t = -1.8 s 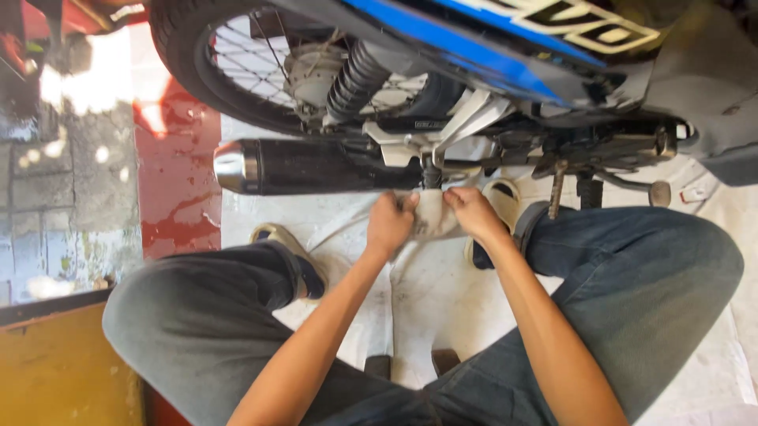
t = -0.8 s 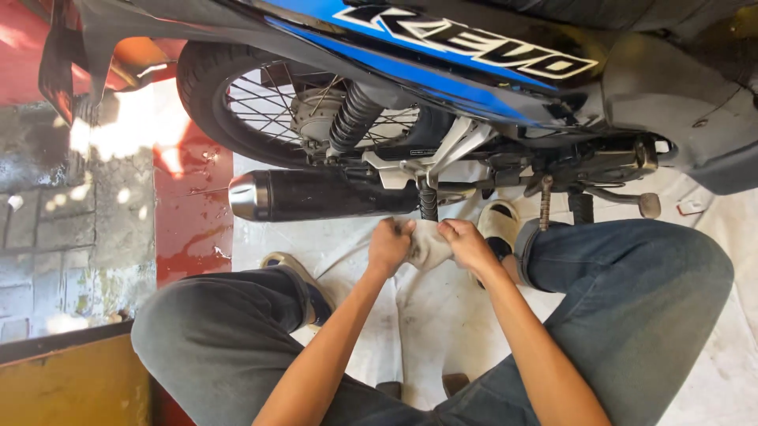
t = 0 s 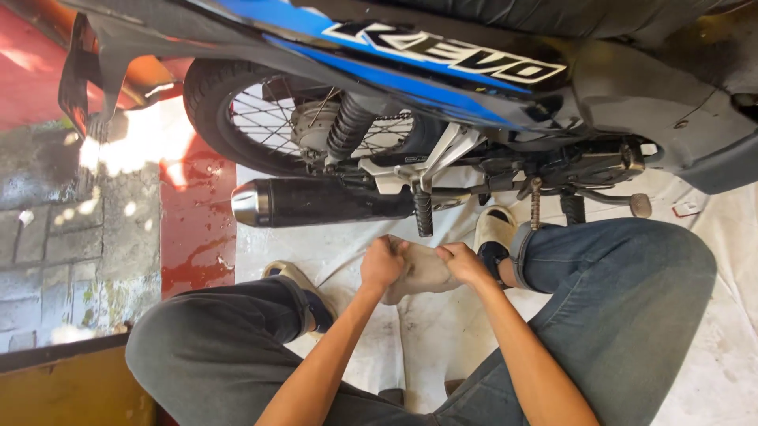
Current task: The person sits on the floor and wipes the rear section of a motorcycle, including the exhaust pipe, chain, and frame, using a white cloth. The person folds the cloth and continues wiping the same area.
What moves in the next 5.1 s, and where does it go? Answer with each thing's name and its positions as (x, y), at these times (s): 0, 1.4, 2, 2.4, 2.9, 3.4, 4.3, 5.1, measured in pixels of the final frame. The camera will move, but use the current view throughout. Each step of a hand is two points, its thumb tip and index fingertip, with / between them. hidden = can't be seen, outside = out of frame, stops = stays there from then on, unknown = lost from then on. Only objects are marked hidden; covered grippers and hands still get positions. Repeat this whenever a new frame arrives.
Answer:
stained white cloth: (420, 270) (424, 241) (424, 228) (423, 227) (420, 234) (419, 228) stops
left hand: (407, 244)/(394, 251) (391, 226)/(394, 232) (409, 211)/(410, 228) (409, 208)/(417, 227) (405, 212)/(414, 229) (389, 206)/(400, 222) (386, 202)/(393, 220) (405, 201)/(406, 218)
right hand: (439, 248)/(436, 253) (446, 219)/(441, 221) (442, 209)/(433, 226) (439, 205)/(433, 234) (434, 207)/(429, 237) (444, 200)/(437, 225) (450, 191)/(444, 213) (435, 193)/(429, 219)

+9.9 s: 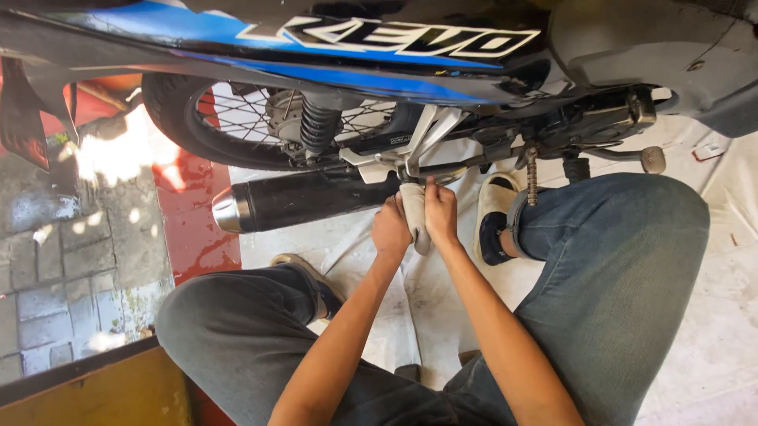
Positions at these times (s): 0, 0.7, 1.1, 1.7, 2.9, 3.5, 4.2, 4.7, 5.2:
left hand: (399, 194)/(399, 211) (396, 190)/(401, 206) (394, 188)/(401, 203) (397, 187)/(396, 203) (400, 205)/(395, 217) (382, 180)/(391, 204) (374, 202)/(359, 196) (435, 226)/(400, 197) (415, 253)/(401, 211)
right hand: (431, 180)/(424, 204) (428, 179)/(428, 203) (428, 180)/(426, 202) (431, 177)/(430, 202) (428, 195)/(428, 215) (441, 220)/(456, 210) (449, 193)/(429, 196) (432, 198)/(421, 192) (434, 224)/(431, 209)

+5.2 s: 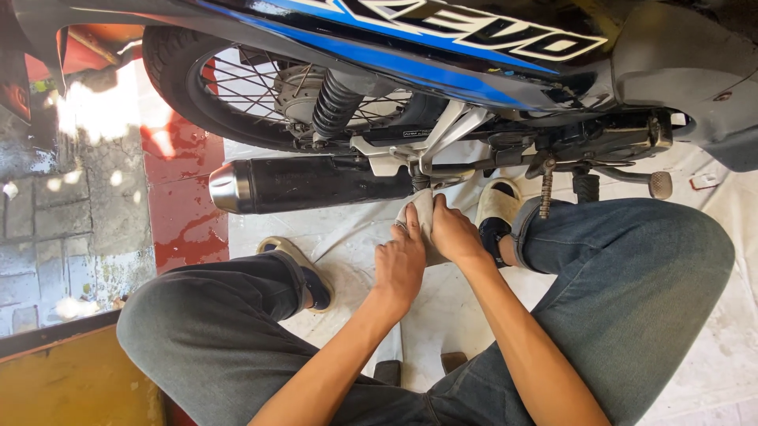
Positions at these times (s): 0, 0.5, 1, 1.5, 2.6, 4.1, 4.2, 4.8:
stained white cloth: (423, 219) (430, 241) (452, 219) (489, 221) (459, 277) (435, 233) (420, 222) (418, 198)
black ribbed folding footpeg: (420, 182) (420, 182) (420, 182) (420, 182) (414, 193) (405, 162) stops
left hand: (415, 251)/(406, 208) (409, 261)/(414, 231) (437, 256)/(423, 219) (380, 190)/(391, 169) (420, 213)/(408, 209) (412, 203)/(420, 228) (391, 194)/(400, 223) (385, 198)/(383, 186)
right hand: (438, 225)/(436, 208) (447, 240)/(443, 229) (461, 219)/(471, 183) (506, 190)/(504, 176) (459, 254)/(456, 254) (455, 212)/(456, 191) (445, 231)/(445, 204) (464, 201)/(468, 172)

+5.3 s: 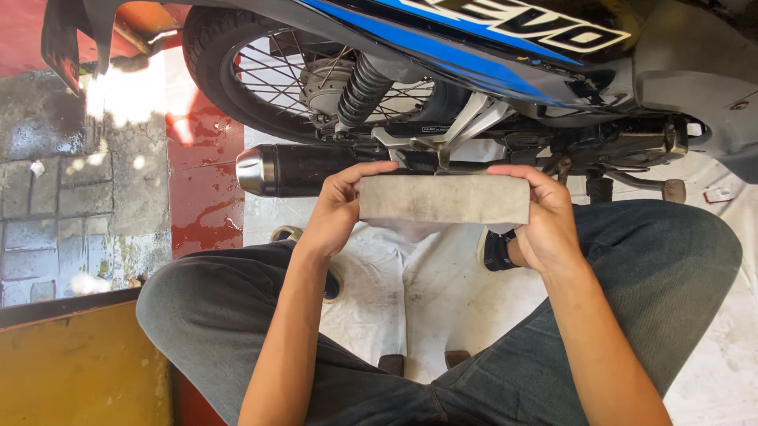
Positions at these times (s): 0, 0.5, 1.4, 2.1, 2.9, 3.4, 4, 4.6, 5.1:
stained white cloth: (443, 201) (442, 215) (433, 206) (442, 200) (443, 196) (425, 233) (421, 227) (447, 227) (434, 216)
left hand: (388, 193)/(396, 162) (374, 182)/(383, 185) (359, 186)/(384, 169) (387, 205)/(382, 195) (363, 183)/(381, 179) (402, 198)/(399, 163) (386, 187)/(397, 172) (430, 239)/(438, 212) (430, 219)/(440, 211)
right hand: (503, 195)/(500, 170) (511, 183)/(488, 174) (549, 171)/(490, 183) (506, 199)/(502, 196) (512, 202)/(511, 205) (445, 238)/(439, 211) (423, 256)/(424, 244) (448, 261)/(450, 230) (416, 236)/(435, 187)

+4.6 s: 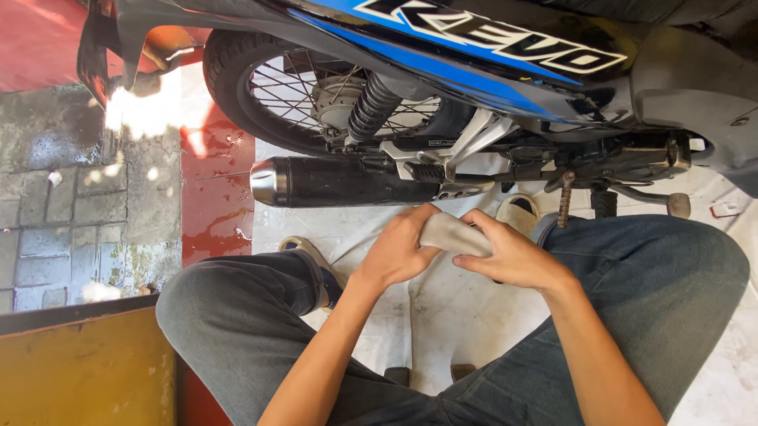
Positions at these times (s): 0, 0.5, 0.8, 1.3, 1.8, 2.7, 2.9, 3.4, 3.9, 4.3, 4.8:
stained white cloth: (454, 234) (441, 224) (441, 226) (447, 224) (459, 292) (435, 233) (442, 249) (450, 262) (434, 237) (437, 238) (439, 248)
left hand: (437, 246)/(445, 220) (436, 227)/(446, 219) (438, 232)/(442, 215) (445, 261)/(433, 188) (478, 299)/(488, 287) (443, 235)/(439, 245) (451, 254)/(444, 262) (470, 281)/(458, 282) (441, 251)/(430, 230) (432, 246)/(434, 223) (433, 244)/(436, 234)
right hand: (455, 267)/(456, 237) (424, 243)/(442, 196) (422, 266)/(421, 221) (461, 225)/(457, 218) (448, 253)/(461, 267) (454, 219)/(412, 211) (441, 237)/(430, 228) (440, 235)/(455, 244) (446, 229)/(445, 233) (448, 243)/(454, 248) (433, 263)/(447, 268)

